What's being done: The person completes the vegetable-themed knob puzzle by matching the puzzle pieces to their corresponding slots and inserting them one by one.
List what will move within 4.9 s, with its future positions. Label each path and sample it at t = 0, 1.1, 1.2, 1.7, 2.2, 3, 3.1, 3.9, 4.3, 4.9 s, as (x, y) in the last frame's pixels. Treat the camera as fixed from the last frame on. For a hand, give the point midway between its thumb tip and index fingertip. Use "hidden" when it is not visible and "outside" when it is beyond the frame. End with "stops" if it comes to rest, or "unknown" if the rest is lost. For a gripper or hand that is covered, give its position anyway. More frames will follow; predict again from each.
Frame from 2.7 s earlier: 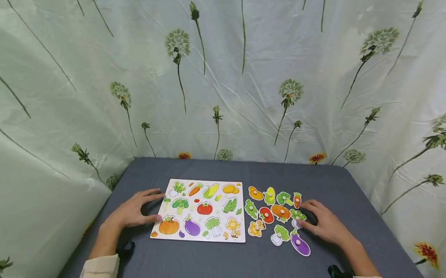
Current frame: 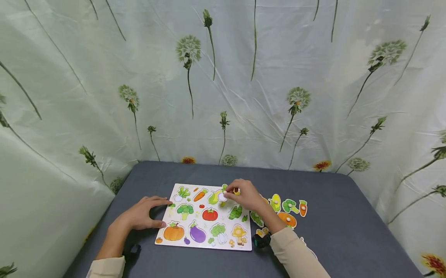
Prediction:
white radish puzzle piece: (224, 194) (185, 197) (184, 196) stops
right hand: (222, 196) (185, 198) (182, 197) (176, 196) (177, 196) (184, 195) (189, 194) (221, 196) (242, 195) (282, 198)

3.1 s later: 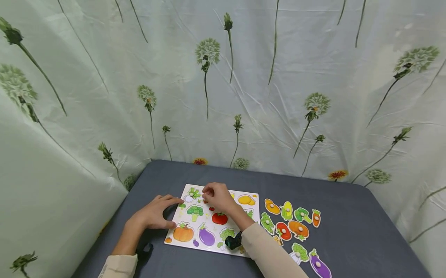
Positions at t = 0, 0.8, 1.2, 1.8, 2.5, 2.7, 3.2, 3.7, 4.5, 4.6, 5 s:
orange carrot puzzle piece: (316, 218) (316, 218) (316, 218) (316, 218) (316, 218) (316, 218) (317, 218) (318, 216) (305, 205) (302, 203) (286, 196)
right hand: (200, 196) (232, 199) (253, 200) (294, 206) (314, 216) (314, 218) (316, 220) (317, 219) (304, 206) (301, 205) (285, 199)

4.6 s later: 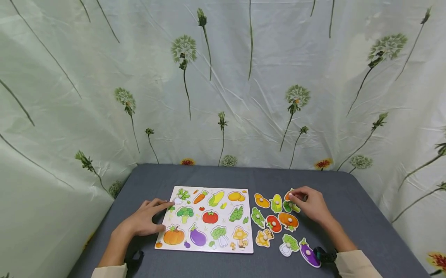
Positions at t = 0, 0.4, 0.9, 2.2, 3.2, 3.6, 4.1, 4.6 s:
orange carrot puzzle piece: (289, 195) (274, 190) (254, 186) (206, 192) (199, 198) stops
right hand: (289, 197) (274, 193) (253, 188) (204, 192) (196, 199) (195, 200) (195, 200) (206, 197)

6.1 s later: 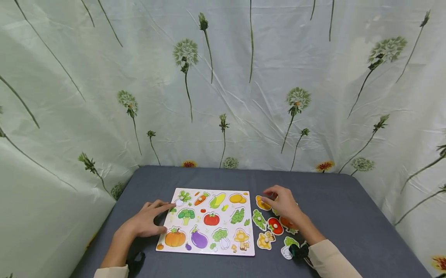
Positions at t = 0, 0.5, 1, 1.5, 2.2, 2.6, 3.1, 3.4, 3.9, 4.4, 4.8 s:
yellow corn puzzle piece: (276, 206) (276, 206) (277, 208) (277, 207) (276, 202) (269, 200) (255, 196) (243, 196) (231, 198) (223, 199) (218, 201)
right hand: (261, 198) (267, 205) (268, 206) (273, 206) (275, 204) (269, 200) (254, 196) (243, 196) (229, 197) (222, 198) (217, 200)

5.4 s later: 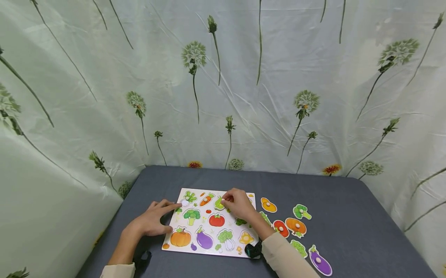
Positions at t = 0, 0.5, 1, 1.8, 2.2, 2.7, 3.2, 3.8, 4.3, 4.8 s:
orange-yellow potato puzzle piece: (268, 205) (268, 205) (268, 205) (268, 205) (268, 205) (268, 205) (268, 205) (269, 205) (271, 202) (265, 195)
right hand: (219, 203) (219, 203) (219, 203) (232, 197) (249, 196) (264, 201) (265, 207) (266, 207) (269, 203) (264, 198)

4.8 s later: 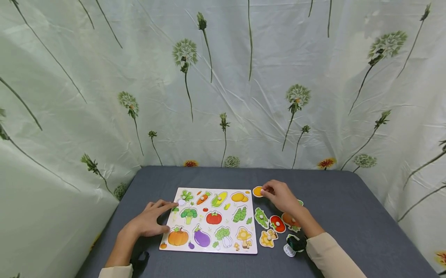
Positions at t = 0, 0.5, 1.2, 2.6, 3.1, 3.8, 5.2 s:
orange-yellow potato puzzle piece: (260, 192) (248, 190) (239, 193) (238, 197) stops
right hand: (260, 194) (248, 193) (238, 195) (237, 200) (239, 199) (259, 196) (295, 208)

